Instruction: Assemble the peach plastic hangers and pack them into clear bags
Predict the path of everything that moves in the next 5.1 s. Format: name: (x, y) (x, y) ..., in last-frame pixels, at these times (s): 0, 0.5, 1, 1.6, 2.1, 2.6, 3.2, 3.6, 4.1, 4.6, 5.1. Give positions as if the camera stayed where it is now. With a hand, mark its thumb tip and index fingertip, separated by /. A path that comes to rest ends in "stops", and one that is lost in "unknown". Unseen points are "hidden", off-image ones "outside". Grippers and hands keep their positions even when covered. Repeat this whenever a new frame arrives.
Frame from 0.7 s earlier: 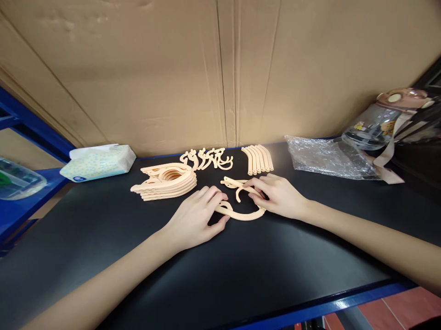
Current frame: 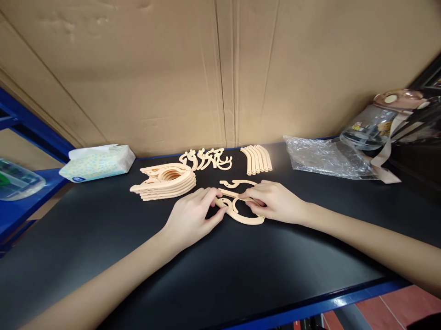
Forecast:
peach folding hanger body: (239, 207) (227, 222) (220, 221) (218, 217) (218, 212) (218, 207) (222, 198) stops
small curved peach hanger clip: (238, 182) (238, 182) (238, 182) (239, 180) (257, 192) (257, 189) (254, 192) stops
left hand: (223, 207)/(221, 199) (220, 209)/(221, 198) (220, 204)/(223, 201) (211, 205)/(221, 201) (227, 228)/(227, 198) (227, 221)/(227, 200) (227, 210)/(223, 214) (228, 210)/(221, 213) (227, 210)/(222, 213) (226, 211)/(230, 207) (226, 211)/(229, 209)
right hand: (248, 202)/(242, 203) (244, 216)/(232, 210) (247, 214)/(247, 211) (249, 199)/(237, 186) (248, 198)/(254, 192) (253, 194)/(255, 195) (251, 193)/(250, 200) (251, 192)/(254, 201) (251, 191)/(250, 201) (251, 193)/(253, 203) (248, 200)/(254, 205)

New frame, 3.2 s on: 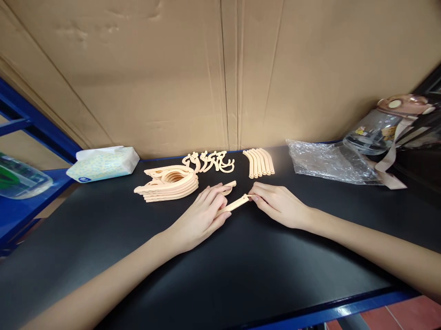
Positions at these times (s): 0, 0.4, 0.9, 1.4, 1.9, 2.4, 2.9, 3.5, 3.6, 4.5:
peach folding hanger body: (225, 201) (225, 199) (225, 200) (226, 200) (226, 201) (230, 203) (230, 204) (231, 204) (231, 204) (233, 207)
left hand: (229, 213)/(225, 217) (230, 213)/(223, 216) (229, 213)/(224, 216) (228, 214)/(232, 210) (228, 214)/(231, 212) (228, 217)/(232, 216) stops
right hand: (253, 196)/(253, 204) (253, 195)/(256, 205) (253, 195)/(252, 205) (253, 197)/(255, 206) (250, 203)/(256, 209) (248, 206)/(257, 211) (249, 205)/(258, 209) (249, 206)/(257, 209) (249, 206)/(257, 210) (251, 208)/(261, 209)

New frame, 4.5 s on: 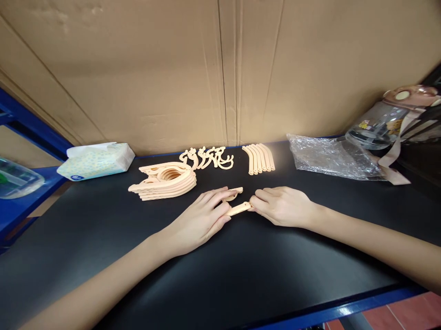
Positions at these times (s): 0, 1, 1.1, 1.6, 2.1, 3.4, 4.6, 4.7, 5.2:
peach folding hanger body: (232, 205) (232, 208) (232, 208) (228, 210) (223, 219) (226, 209) (236, 207) (238, 208) (235, 210)
small curved peach hanger clip: hidden (258, 208) (258, 209) (259, 216) (244, 210) hidden (241, 205) (245, 206) (238, 200)
left hand: (228, 217)/(232, 216) (230, 220)/(234, 218) (229, 220)/(234, 218) (227, 215)/(230, 212) (222, 205)/(226, 195) (217, 199)/(227, 193) (218, 209)/(237, 201) (221, 211)/(238, 202) (233, 229)/(235, 189)
right hand: (251, 207)/(261, 207) (247, 213)/(260, 213) (248, 213)/(259, 213) (249, 222)/(260, 219) (254, 226)/(250, 227) (256, 213)/(239, 218) (252, 194)/(248, 194) (252, 195)/(248, 196) (248, 240)/(234, 205)

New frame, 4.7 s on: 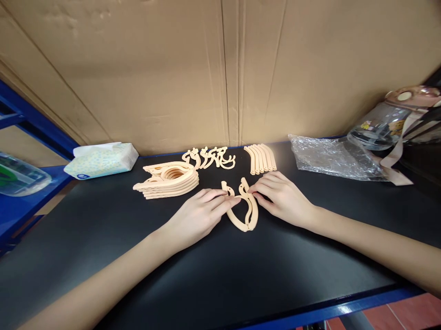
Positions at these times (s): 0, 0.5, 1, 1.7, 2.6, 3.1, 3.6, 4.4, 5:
peach folding hanger body: (240, 206) (238, 209) (236, 202) (234, 199) (192, 161) (163, 165) (165, 169) stops
small curved peach hanger clip: (247, 204) (241, 199) (234, 192) (233, 188) hidden hidden hidden hidden hidden
left hand: (224, 209)/(241, 201) (236, 227)/(237, 188) (235, 221)/(232, 187) (233, 217)/(230, 182) (196, 183)/(186, 142) (158, 176)/(155, 148) (160, 180)/(161, 152) (161, 182)/(163, 151) (161, 181)/(163, 148)
right hand: (254, 193)/(250, 195) (250, 238)/(237, 203) (251, 196)/(251, 189) (251, 195)/(263, 201) (259, 175)/(254, 191) (254, 182)/(255, 196) (253, 186)/(254, 198) stops

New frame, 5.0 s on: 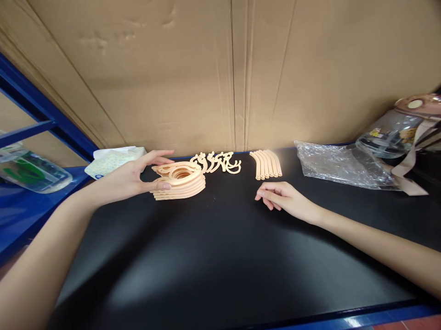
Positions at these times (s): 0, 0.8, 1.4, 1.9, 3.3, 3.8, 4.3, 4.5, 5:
left hand: (172, 183)/(175, 153) (175, 191)/(172, 149) (176, 185)/(176, 154) (175, 185)/(175, 152) (160, 199)/(162, 175) (162, 199)/(161, 177) unknown
right hand: (259, 191)/(258, 203) (259, 192)/(258, 203) (259, 192)/(258, 203) (259, 192)/(258, 203) (235, 200)/(230, 195) (202, 206)/(200, 179) (203, 209)/(202, 178) stops

